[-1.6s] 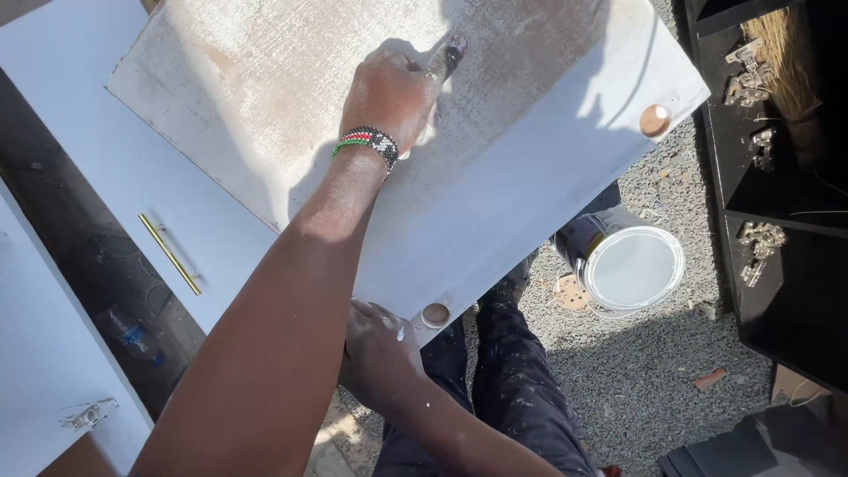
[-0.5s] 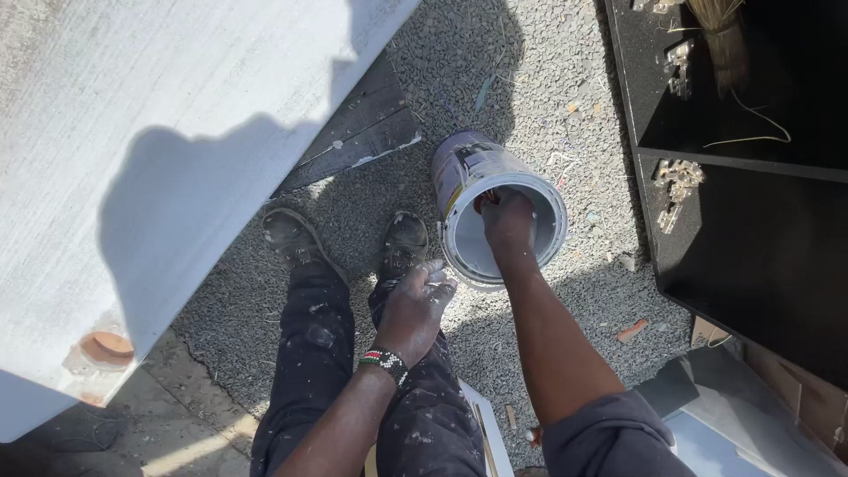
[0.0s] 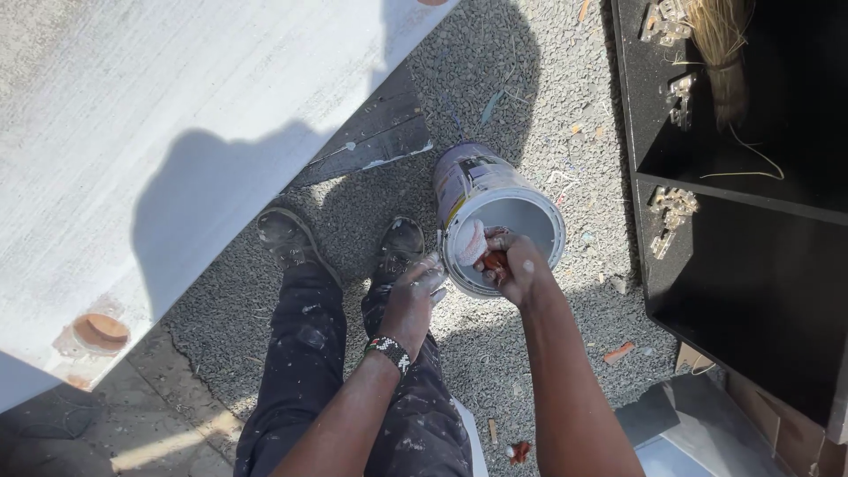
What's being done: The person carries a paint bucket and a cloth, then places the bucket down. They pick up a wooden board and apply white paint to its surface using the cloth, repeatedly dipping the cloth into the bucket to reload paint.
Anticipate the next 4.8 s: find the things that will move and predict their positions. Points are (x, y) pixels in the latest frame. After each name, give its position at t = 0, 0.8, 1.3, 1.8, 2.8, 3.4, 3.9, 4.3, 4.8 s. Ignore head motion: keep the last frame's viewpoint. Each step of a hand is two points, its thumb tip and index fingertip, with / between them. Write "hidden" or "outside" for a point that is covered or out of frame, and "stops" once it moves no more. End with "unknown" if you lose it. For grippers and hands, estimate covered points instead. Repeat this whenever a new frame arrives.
paint-soaked orange cloth pad: (477, 248) outside outside outside (47, 43) outside outside (124, 325) (489, 230)
left hand: (431, 268)/(440, 253) outside outside outside outside outside outside outside (420, 320)/(419, 301)
right hand: (491, 243)/(483, 242) outside outside outside (56, 61)/(65, 43) outside outside (92, 327)/(139, 292) (487, 240)/(494, 216)

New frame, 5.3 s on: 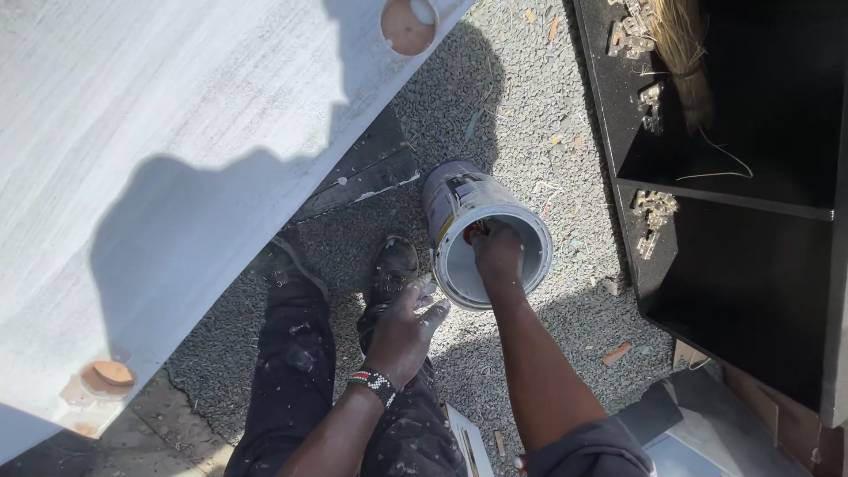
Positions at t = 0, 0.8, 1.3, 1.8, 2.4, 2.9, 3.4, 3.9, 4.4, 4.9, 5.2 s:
paint-soaked orange cloth pad: (477, 232) (472, 260) (501, 197) outside outside outside outside outside outside outside outside
left hand: (451, 302)/(433, 284) (436, 298)/(430, 270) (263, 367)/(320, 344) outside outside outside outside outside outside outside outside
right hand: (473, 234)/(478, 226) (486, 257)/(484, 260) (522, 169)/(478, 188) outside outside outside outside outside outside outside outside

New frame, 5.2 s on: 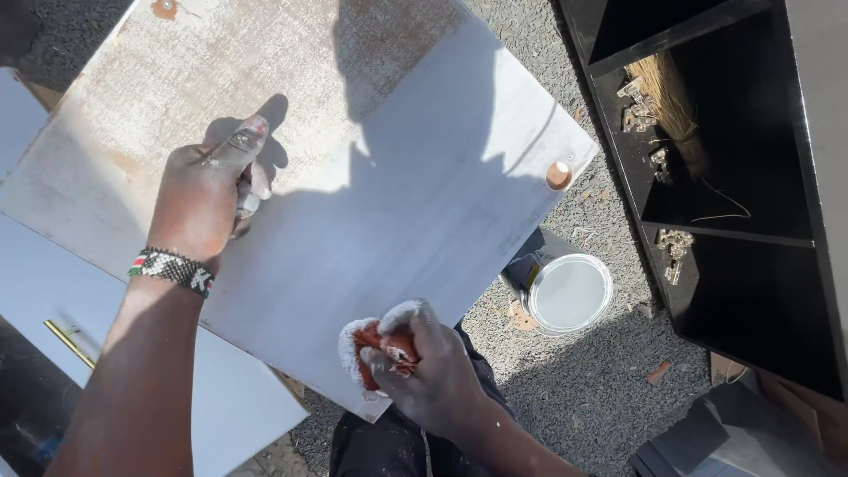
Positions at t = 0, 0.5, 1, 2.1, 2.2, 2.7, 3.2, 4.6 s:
paint-soaked orange cloth pad: (376, 348) (565, 293) (548, 276) (569, 304) (593, 306) (466, 150) (328, 181) (324, 171)
left hand: (271, 130)/(275, 191) (541, 370)/(548, 365) (545, 325)/(526, 314) (537, 318)/(530, 307) (555, 334)/(555, 320) (282, 227)/(310, 229) (242, 92)/(241, 115) (236, 53)/(249, 80)
right hand: (370, 354)/(387, 332) (563, 303)/(567, 285) (548, 280)/(548, 274) (568, 292)/(578, 295) (590, 290)/(596, 289) (493, 144)/(481, 140) (334, 178)/(340, 185) (316, 169)/(311, 160)

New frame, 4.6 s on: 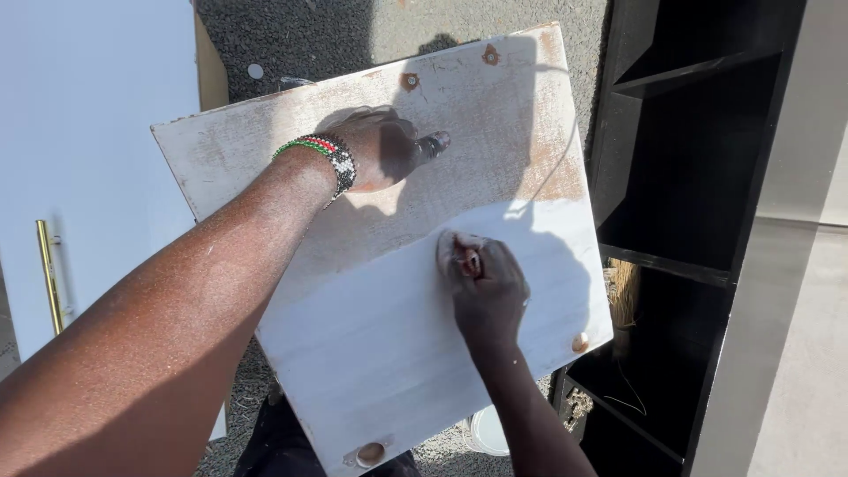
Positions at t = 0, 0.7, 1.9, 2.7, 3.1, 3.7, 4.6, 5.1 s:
paint-soaked orange cloth pad: (458, 256) (615, 182) (497, 405) (494, 393) (494, 405) (493, 421) (512, 217) (375, 227)
left hand: (454, 141)/(422, 145) (454, 138)/(406, 161) (453, 264)/(428, 289) (501, 439)/(485, 422) (491, 432)/(474, 410) (480, 437)/(474, 407) (352, 184)/(361, 180) (390, 118)/(348, 109)
right hand: (452, 250)/(454, 242) (589, 176)/(590, 179) (492, 406)/(504, 396) (492, 395)/(493, 388) (503, 409)/(496, 406) (500, 412)/(496, 416) (536, 221)/(532, 222) (394, 227)/(394, 230)

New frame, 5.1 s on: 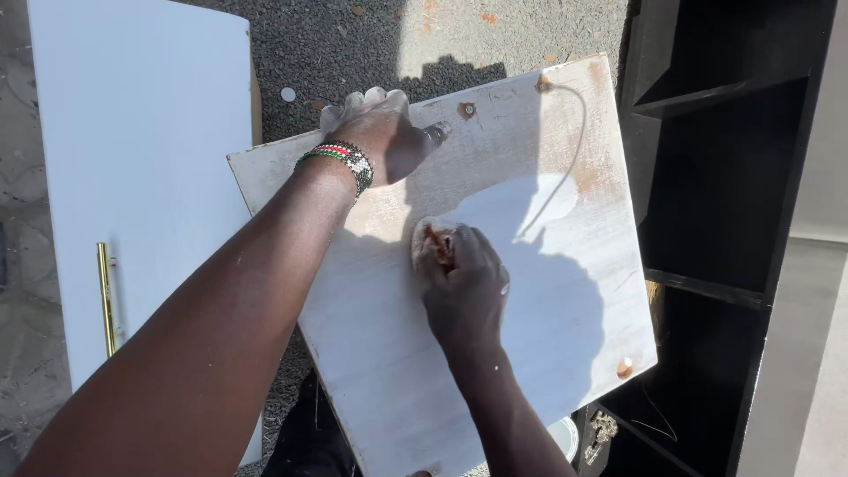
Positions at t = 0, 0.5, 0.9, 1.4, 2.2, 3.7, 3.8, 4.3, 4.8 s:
paint-soaked orange cloth pad: (435, 245) (484, 247) (633, 192) (574, 193) (429, 217) (531, 449) (522, 433) (509, 416) (518, 439)
left hand: (450, 139)/(404, 130) (422, 155)/(395, 117) (442, 166)/(392, 118) (438, 171)/(390, 118) (404, 142)/(389, 126) outside/(526, 475) outside/(512, 459) (519, 462)/(501, 443) (515, 451)/(503, 433)
right hand: (453, 245)/(454, 248) (489, 243)/(488, 243) (619, 192)/(615, 190) (553, 195)/(558, 196) (431, 211)/(433, 214) (531, 451)/(537, 442) (522, 437)/(525, 428) (508, 416)/(509, 411) (527, 439)/(524, 441)

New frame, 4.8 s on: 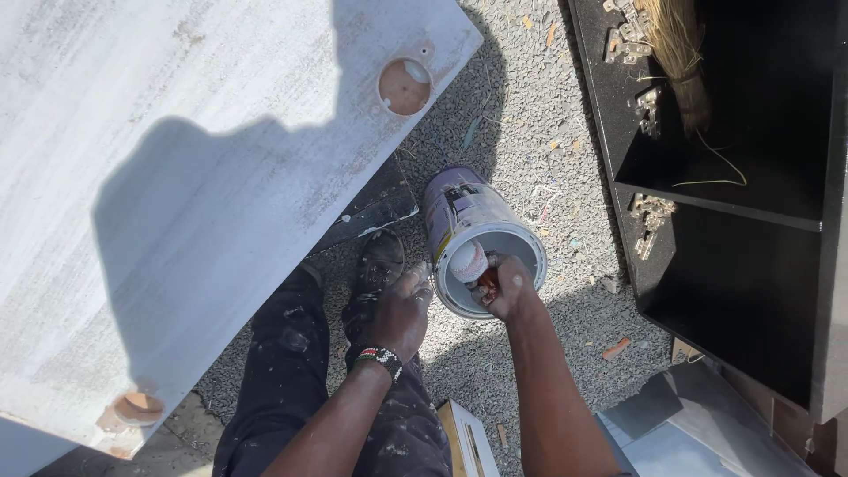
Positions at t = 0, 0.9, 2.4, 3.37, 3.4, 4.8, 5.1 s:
paint-soaked orange cloth pad: (474, 266) outside outside outside hidden outside hidden
left hand: (433, 284)/(430, 268) outside outside outside outside outside unknown
right hand: (486, 262)/(483, 265) outside outside unknown

